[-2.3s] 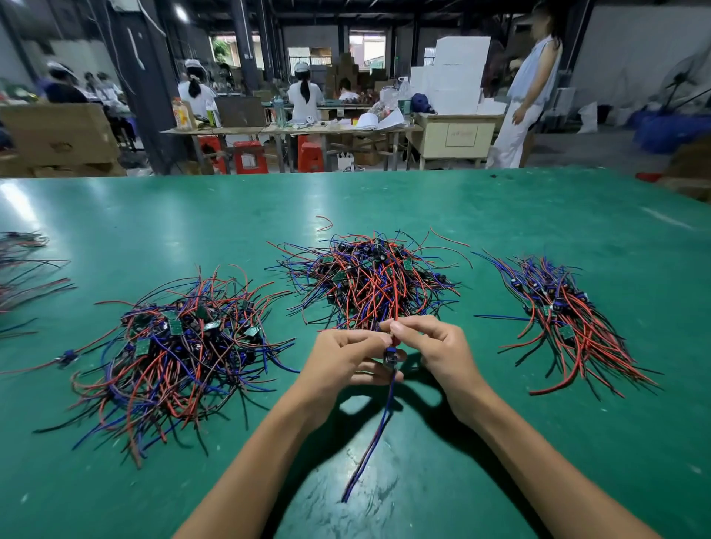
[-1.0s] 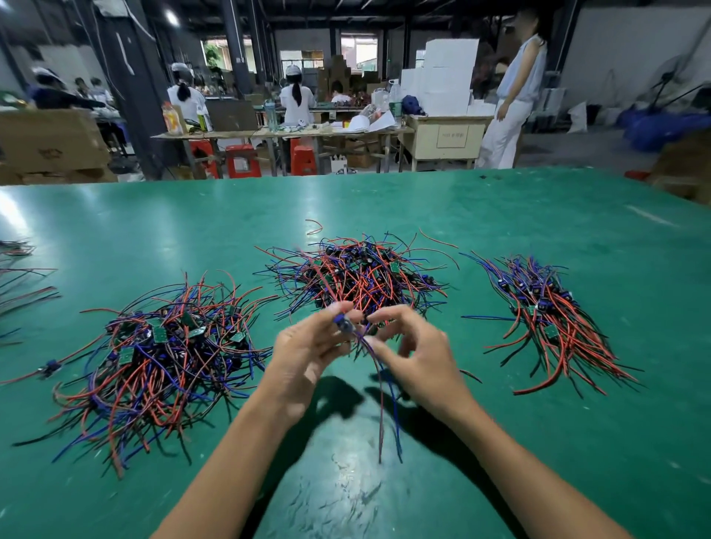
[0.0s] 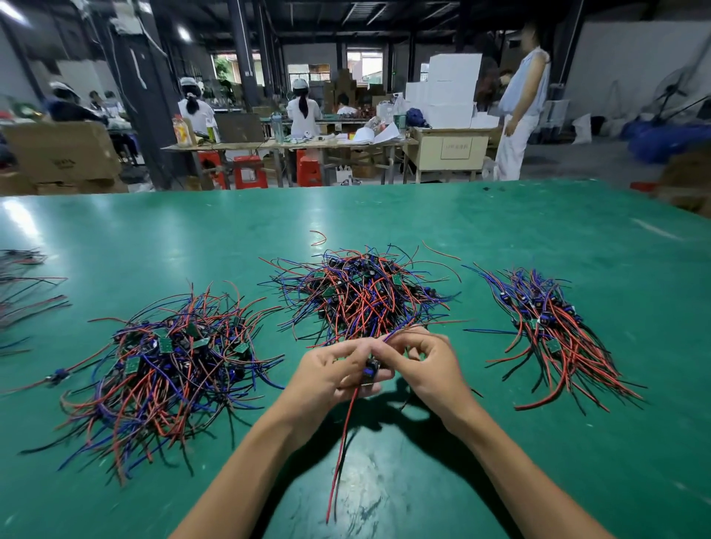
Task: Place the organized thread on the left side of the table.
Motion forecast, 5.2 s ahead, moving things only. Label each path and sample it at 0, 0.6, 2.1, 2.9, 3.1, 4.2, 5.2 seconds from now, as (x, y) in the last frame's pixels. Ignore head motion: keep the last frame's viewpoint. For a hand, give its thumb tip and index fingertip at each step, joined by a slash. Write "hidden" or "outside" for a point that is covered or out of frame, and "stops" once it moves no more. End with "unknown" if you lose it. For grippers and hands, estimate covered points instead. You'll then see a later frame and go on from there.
small circuit board with red and blue wires: (370, 368) (381, 391) (373, 323) (517, 280) hidden hidden hidden
small circuit board with red and blue wires: hidden hidden hidden hidden hidden (327, 351) (350, 323)
left hand: (371, 343)/(385, 342) (389, 371)/(396, 383) (344, 339)/(349, 329) (374, 350)/(380, 371) (370, 351)/(373, 373) (334, 313)/(355, 323) (345, 329)/(357, 338)
right hand: (372, 338)/(375, 352) (404, 326)/(387, 338) (413, 313)/(404, 308) (509, 231)/(508, 239) (512, 290)/(524, 285) (332, 345)/(337, 339) (387, 308)/(375, 311)

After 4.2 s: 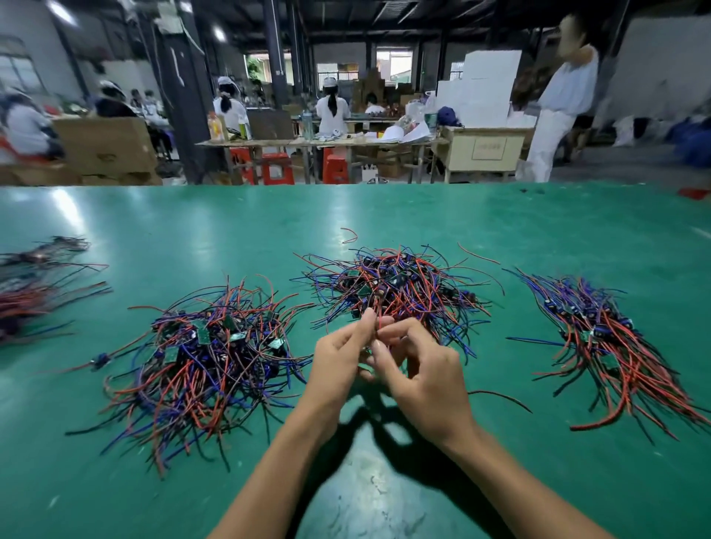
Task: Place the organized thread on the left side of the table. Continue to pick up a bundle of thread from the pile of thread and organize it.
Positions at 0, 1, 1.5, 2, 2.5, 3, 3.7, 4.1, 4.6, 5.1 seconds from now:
small circuit board with red and blue wires: (368, 353) (392, 325) (349, 298) hidden hidden hidden hidden hidden hidden hidden
small circuit board with red and blue wires: hidden hidden (433, 316) (421, 306) (361, 311) hidden hidden hidden hidden hidden
small circuit board with red and blue wires: hidden hidden hidden hidden hidden hidden (356, 340) (395, 319) (395, 313) (244, 323)
left hand: (376, 314)/(396, 325) (387, 331)/(398, 341) (343, 299)/(359, 315) (286, 306)/(279, 292) (351, 300)/(391, 311) (244, 314)/(218, 315) (354, 314)/(380, 324) (382, 321)/(406, 361) (375, 320)/(388, 326) (255, 321)/(224, 318)
right hand: (373, 347)/(378, 341) (432, 312)/(419, 314) (425, 321)/(416, 340) (415, 323)/(406, 346) (387, 344)/(378, 368) (416, 331)/(427, 303) (364, 359)/(369, 366) (415, 301)/(387, 325) (420, 304)/(400, 304) (407, 341)/(409, 338)

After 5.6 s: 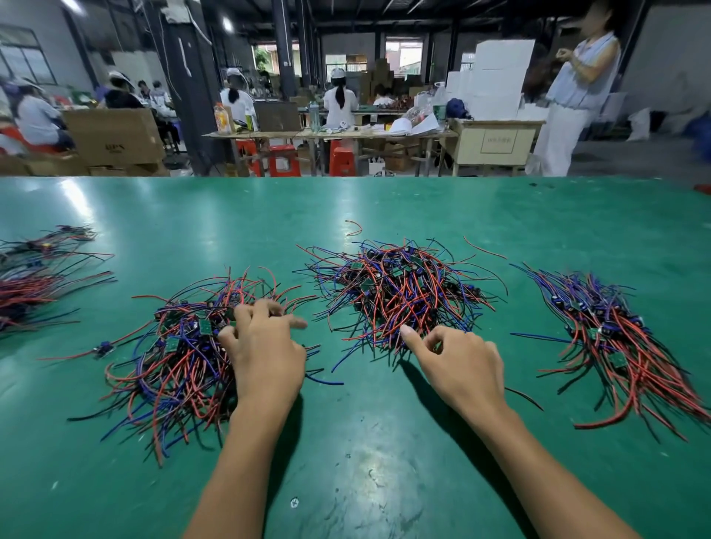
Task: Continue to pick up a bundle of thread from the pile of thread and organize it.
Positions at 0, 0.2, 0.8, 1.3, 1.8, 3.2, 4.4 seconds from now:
small circuit board with red and blue wires: hidden hidden hidden hidden hidden (414, 307) (329, 267)
left hand: (279, 337)/(302, 315) (277, 329)/(280, 334) (292, 328)/(253, 322) (381, 352)/(376, 316) (379, 349)/(363, 308) (392, 313)/(406, 331) (321, 285)/(332, 284)
right hand: (404, 324)/(424, 355) (413, 336)/(418, 353) (433, 311)/(436, 339) (450, 316)/(450, 309) (402, 358)/(404, 329) (423, 300)/(401, 315) (409, 319)/(418, 317)

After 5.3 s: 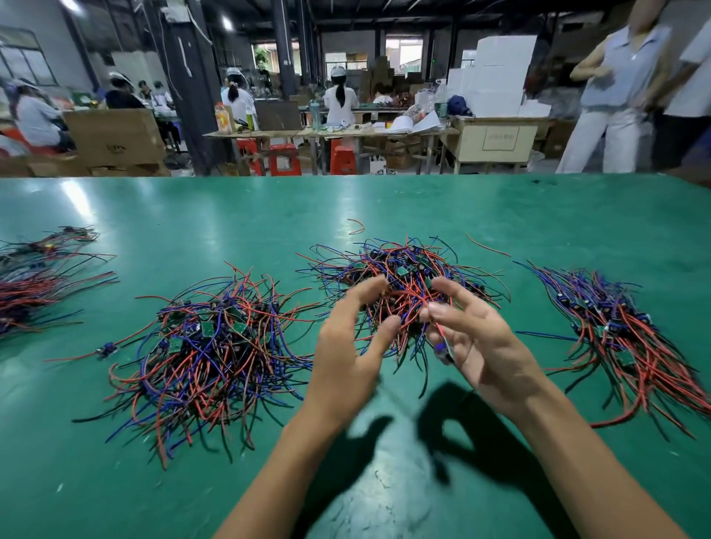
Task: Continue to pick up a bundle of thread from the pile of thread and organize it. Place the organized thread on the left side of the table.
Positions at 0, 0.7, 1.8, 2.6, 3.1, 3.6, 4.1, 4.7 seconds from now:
small circuit board with red and blue wires: (441, 348) (238, 311) hidden hidden hidden hidden hidden hidden
small circuit board with red and blue wires: hidden hidden (414, 350) (272, 274) (257, 307) hidden hidden hidden
small circuit board with red and blue wires: hidden hidden hidden hidden hidden (426, 310) (405, 298) (405, 301)
left hand: (394, 316)/(390, 286) (244, 295)/(229, 284) (412, 345)/(427, 336) (262, 283)/(268, 272) (281, 308)/(235, 295) (419, 338)/(410, 291) (399, 314)/(406, 317) (398, 321)/(398, 307)
right hand: (428, 315)/(425, 285) (409, 342)/(419, 340) (506, 273)/(487, 280) (395, 346)/(423, 350) (428, 316)/(437, 324) (486, 274)/(485, 275) (460, 280)/(455, 289) (426, 296)/(427, 288)

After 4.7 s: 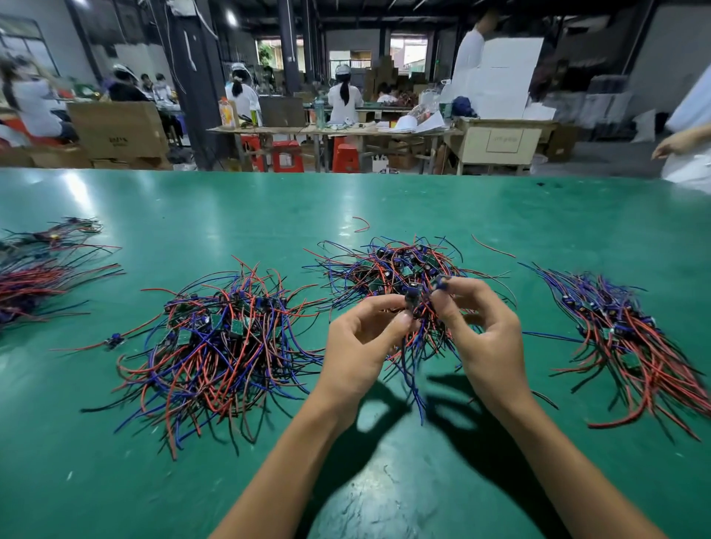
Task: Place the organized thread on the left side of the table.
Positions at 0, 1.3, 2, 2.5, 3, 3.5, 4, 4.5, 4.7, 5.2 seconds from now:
small circuit board with red and blue wires: (416, 298) (238, 309) hidden hidden hidden hidden hidden hidden hidden hidden
small circuit board with red and blue wires: hidden hidden (420, 290) (373, 284) hidden hidden hidden hidden hidden hidden
small circuit board with red and blue wires: hidden hidden hidden hidden hidden hidden hidden (405, 341) (307, 271) hidden
left hand: (408, 317)/(409, 303) (246, 308)/(241, 301) (413, 316)/(411, 295) (375, 287)/(392, 284) (247, 317)/(226, 289) (369, 349)/(391, 326) (363, 357)/(393, 342) (399, 339)/(401, 341) (305, 276)/(302, 272) (320, 295)/(321, 271)
right hand: (437, 294)/(438, 286) (450, 338)/(477, 319) (446, 320)/(448, 286) (417, 318)/(412, 308) (354, 378)/(368, 374) (412, 373)/(405, 334) (391, 388)/(384, 351) (411, 344)/(429, 314) (455, 301)/(468, 283) (422, 322)/(424, 339)

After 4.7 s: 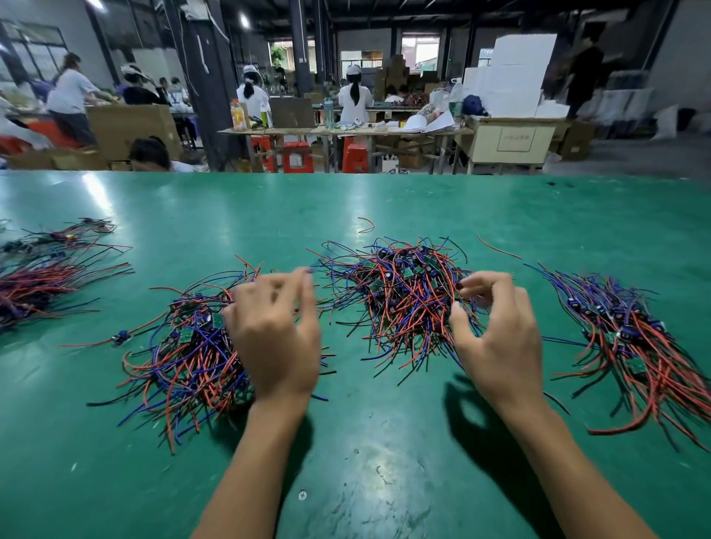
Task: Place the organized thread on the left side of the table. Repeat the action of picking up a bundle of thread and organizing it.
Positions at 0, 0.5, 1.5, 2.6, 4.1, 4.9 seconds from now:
small circuit board with red and blue wires: hidden hidden (407, 323) (420, 301) (385, 356) hidden
left hand: (302, 277)/(299, 273) (317, 296)/(318, 272) (413, 356)/(394, 326) (395, 332)/(404, 329) (396, 329)/(404, 326) (317, 300)/(326, 283)
right hand: (452, 303)/(465, 285) (420, 324)/(422, 341) (406, 313)/(401, 332) (429, 300)/(406, 284) (393, 373)/(385, 339) (440, 334)/(446, 342)

